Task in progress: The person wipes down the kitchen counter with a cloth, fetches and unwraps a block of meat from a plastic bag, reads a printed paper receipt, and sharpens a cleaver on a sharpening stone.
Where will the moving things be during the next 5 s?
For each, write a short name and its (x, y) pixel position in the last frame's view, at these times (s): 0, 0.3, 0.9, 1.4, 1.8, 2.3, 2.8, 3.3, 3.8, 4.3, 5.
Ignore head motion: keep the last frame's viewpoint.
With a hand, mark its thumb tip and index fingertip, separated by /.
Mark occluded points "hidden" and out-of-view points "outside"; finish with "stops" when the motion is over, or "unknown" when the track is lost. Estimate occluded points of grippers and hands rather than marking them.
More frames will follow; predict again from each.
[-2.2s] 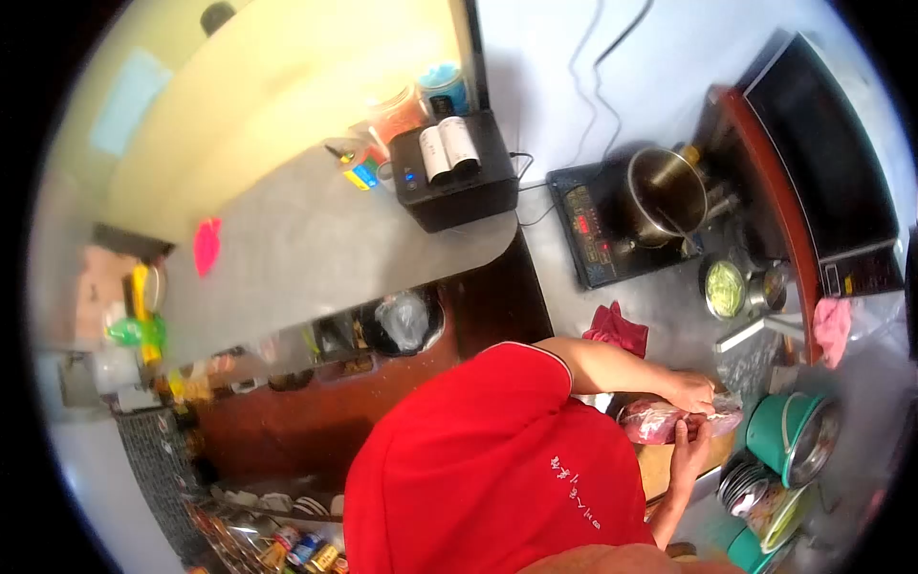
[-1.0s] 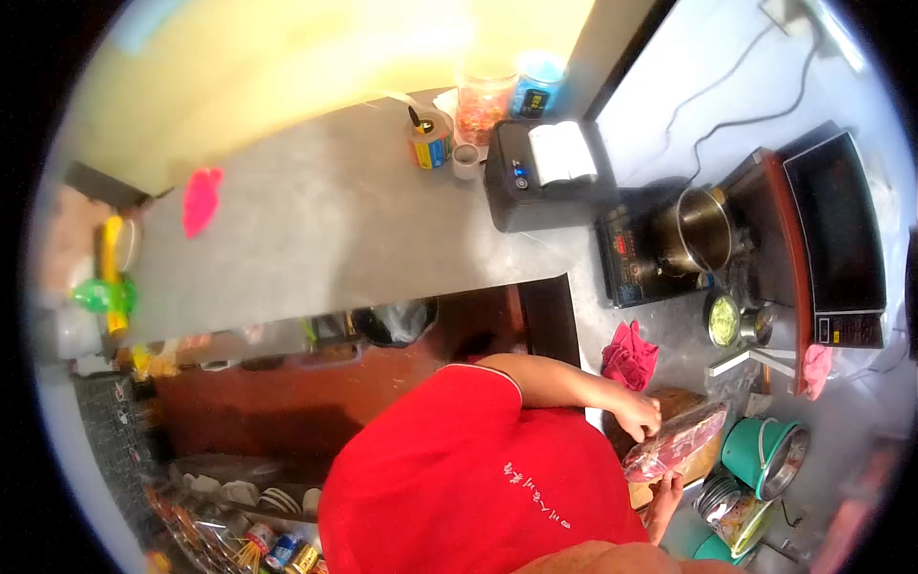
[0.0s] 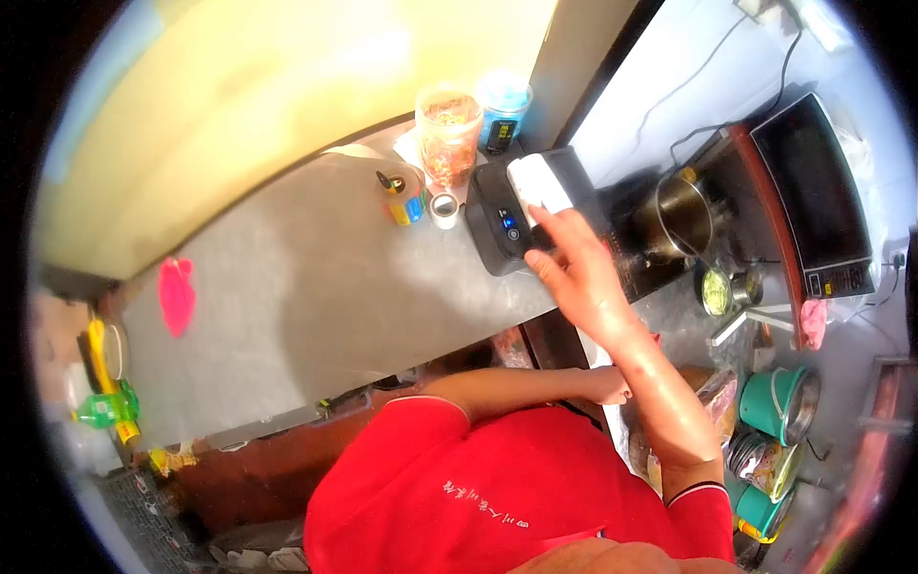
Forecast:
white paper receipts: (538, 187) (527, 199) (514, 211) (519, 235) (596, 297) (655, 355) (664, 368) (627, 365) (595, 373) (409, 360) hidden
left hand: (632, 403)/(636, 399) (633, 388)/(638, 384) (633, 377)/(639, 371) (620, 369)/(628, 362) (576, 318)/(586, 302) (640, 363)/(644, 350) (649, 386)/(656, 380) (613, 383)/(614, 384) (583, 396)/(583, 398) (398, 365)/(400, 366) (582, 371)/(583, 366)
right hand: (536, 262)/(535, 210) (525, 271)/(523, 223) (519, 282)/(512, 237) (541, 298)/(530, 262) (631, 349)/(630, 330) (673, 397)/(671, 389) (675, 416)/(679, 399) (656, 404)/(647, 388) (620, 401)/(611, 384) (574, 407)/(566, 392) (697, 449)/(705, 440)

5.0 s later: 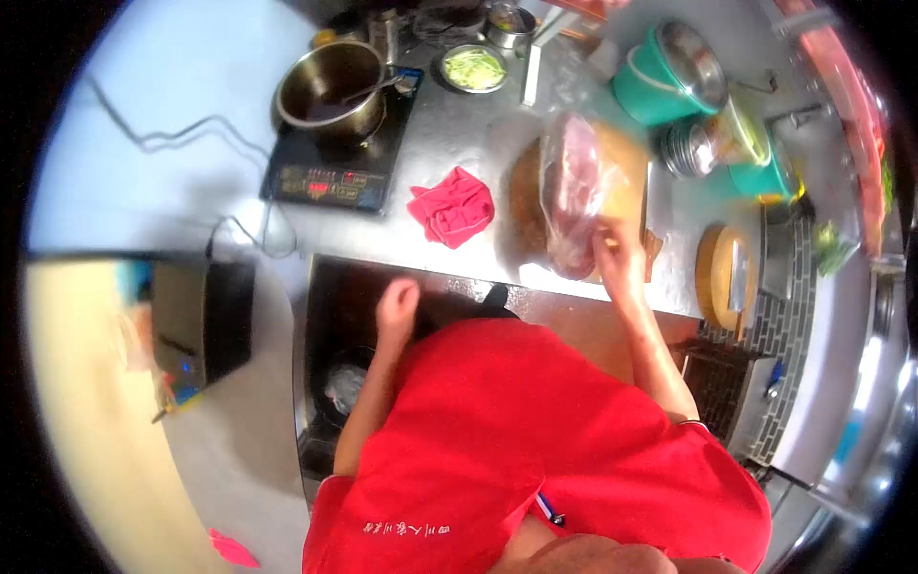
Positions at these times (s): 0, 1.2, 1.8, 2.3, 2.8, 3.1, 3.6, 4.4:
block of raw meat: (574, 194) (565, 200) (557, 209) (561, 199) (532, 191) (502, 166) (560, 216) (590, 212)
clear plastic bag: (572, 189) (573, 199) (563, 208) (573, 203) (575, 211) (612, 224) (721, 228) (778, 212)
left hand: (414, 291)/(412, 285) (593, 143)/(573, 129) (594, 143)/(569, 129) (610, 221)/(569, 184) (559, 173)/(582, 181) (530, 154)/(551, 163) (584, 219)/(563, 180) (603, 244)/(609, 193)
right hand: (593, 239)/(592, 222) (611, 276)/(609, 277) (573, 302)/(574, 299) (592, 283)/(591, 275) (637, 283)/(641, 269) (678, 298)/(682, 295) (771, 265)/(775, 267) (870, 228)/(875, 229)

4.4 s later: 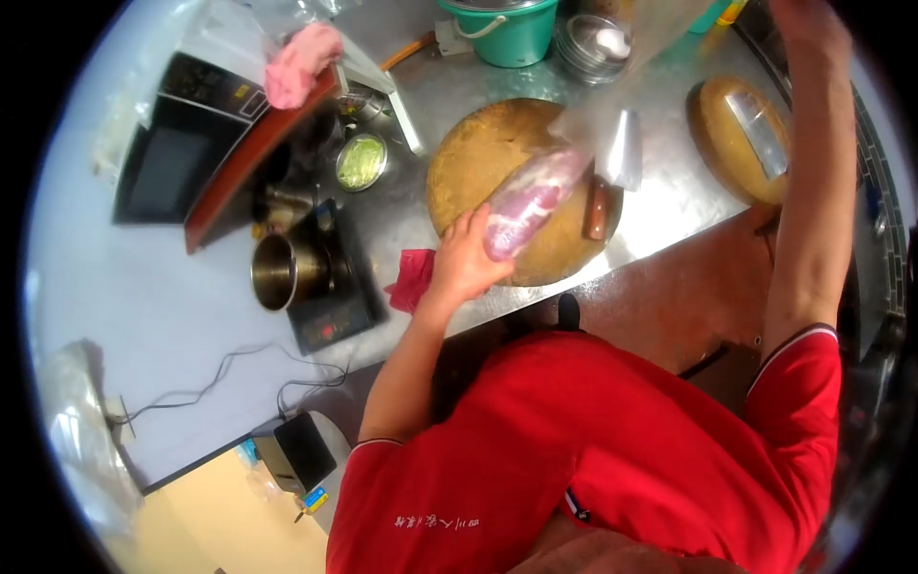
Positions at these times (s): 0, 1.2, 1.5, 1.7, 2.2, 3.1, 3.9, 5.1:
block of raw meat: (535, 199) (511, 237) (519, 226) stops
clear plastic bag: (638, 65) (361, 181) (429, 307) (463, 385) (465, 440) (473, 442) stops
left hand: (507, 263)/(484, 206) (549, 266)/(535, 218) (426, 429)/(415, 401) (441, 433)/(438, 418) (467, 469)/(467, 474) (584, 479)/(586, 477) (506, 504)/(510, 503) (586, 448)/(581, 436)

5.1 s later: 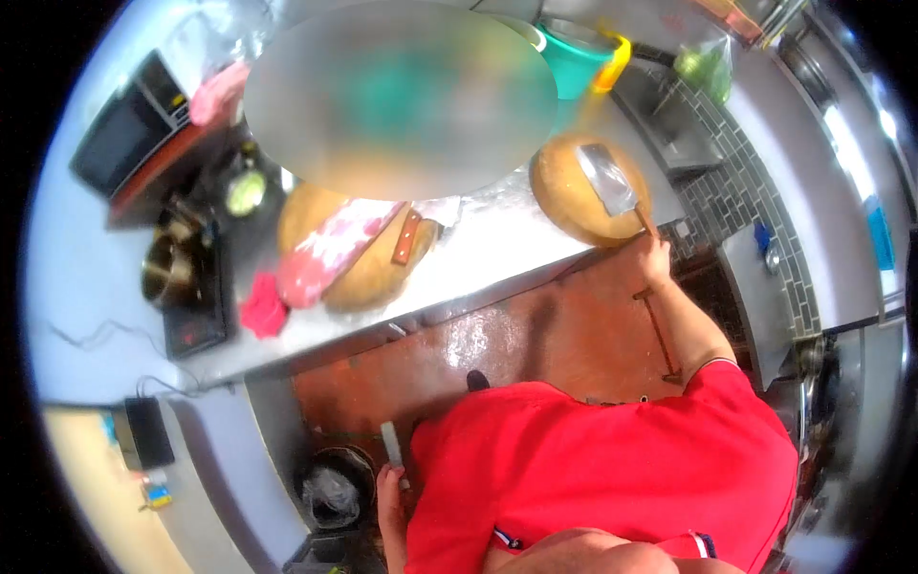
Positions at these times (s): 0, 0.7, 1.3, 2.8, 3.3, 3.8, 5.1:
gray sharpening stone: (393, 452) (494, 275) (599, 157) hidden (616, 173) (612, 165) (615, 163)
broad cleaver with dark riveted handle: (435, 210) (435, 210) (435, 210) (609, 167) (613, 204) (657, 201) (633, 203)
cleaver with orange wooden handle: (608, 181) (603, 184) (611, 134) stops
left hand: (398, 469)/(398, 461) (477, 298)/(467, 292) (602, 178)/(586, 182) (625, 214)/(618, 213) (599, 170)/(596, 170) (620, 182)/(604, 160) (607, 163)/(599, 158)
right hand: (641, 254)/(651, 239) (636, 230)/(644, 219) (640, 161)/(642, 160) (648, 176)/(648, 182) (657, 213)/(654, 212) (674, 215)/(672, 212) (662, 211)/(659, 210)

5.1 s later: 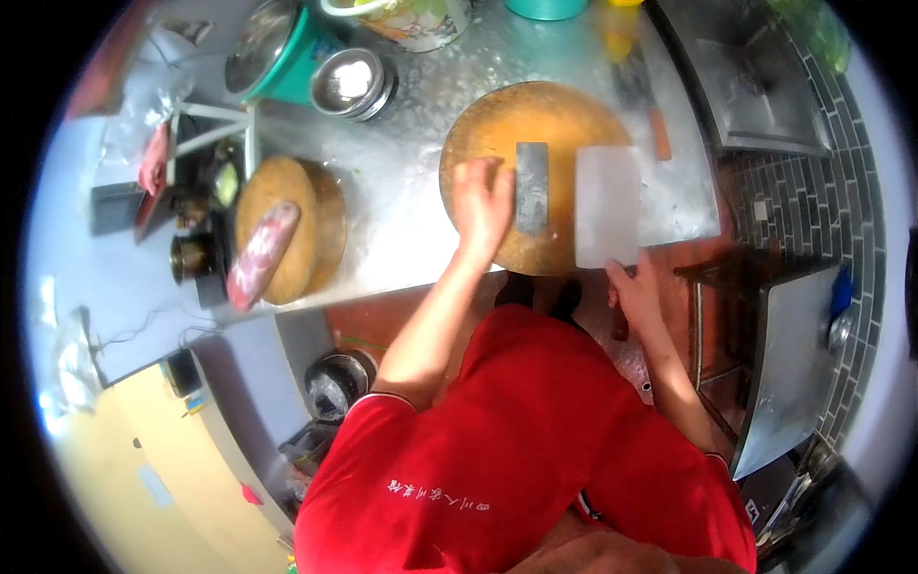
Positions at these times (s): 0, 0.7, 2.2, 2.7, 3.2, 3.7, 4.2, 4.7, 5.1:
broad cleaver with dark riveted handle: (607, 210) (557, 179) (547, 139) (551, 166) (554, 180) (543, 132) (558, 225) (542, 139) (550, 149)
left hand: (505, 175)/(495, 163) (597, 210)/(592, 204) (598, 208)/(593, 203) (598, 216)/(589, 211) (598, 191)/(590, 188) (591, 197)/(588, 195) (596, 249)/(591, 246) (591, 200)/(587, 197) (587, 190)/(587, 182)
right hand: (609, 262)/(612, 253) (570, 239)/(578, 220) (573, 222)/(585, 199) (569, 229)/(581, 209) (575, 225)/(587, 192) (560, 196)/(574, 183) (582, 288)/(593, 246) (558, 188)/(576, 175) (571, 215)/(585, 198)

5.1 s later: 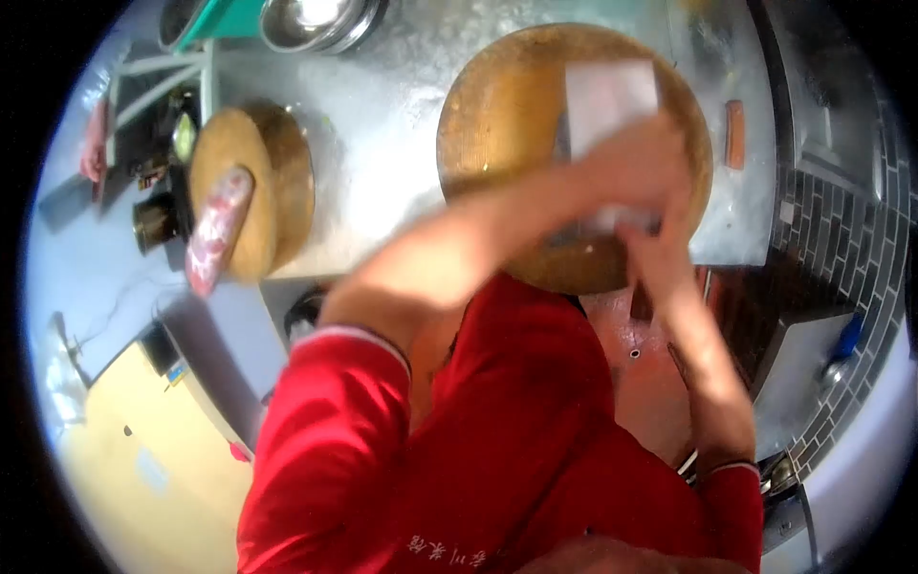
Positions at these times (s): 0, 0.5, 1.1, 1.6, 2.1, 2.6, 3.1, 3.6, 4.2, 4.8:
broad cleaver with dark riveted handle: (614, 143) (721, 120) (523, 222) (585, 275) (554, 222) (565, 242) (580, 275) (546, 203) (578, 256) (537, 178)
left hand: (645, 205)/(648, 195) (760, 104)/(730, 81) (474, 261)/(497, 218) (577, 297)/(591, 267) (533, 238)/(545, 209) (545, 252)/(554, 226) (565, 295)/(580, 267) (531, 214)/(544, 183) (563, 278)/(576, 247) (493, 199)/(507, 149)
right hand: (622, 245)/(641, 216) (684, 154)/(693, 92) (586, 286)/(590, 234) (617, 343)/(645, 298) (596, 311)/(620, 255) (602, 328)/(627, 273) (609, 346)/(639, 296) (585, 291)/(610, 230) (616, 338)/(636, 285) (594, 265)/(602, 193)

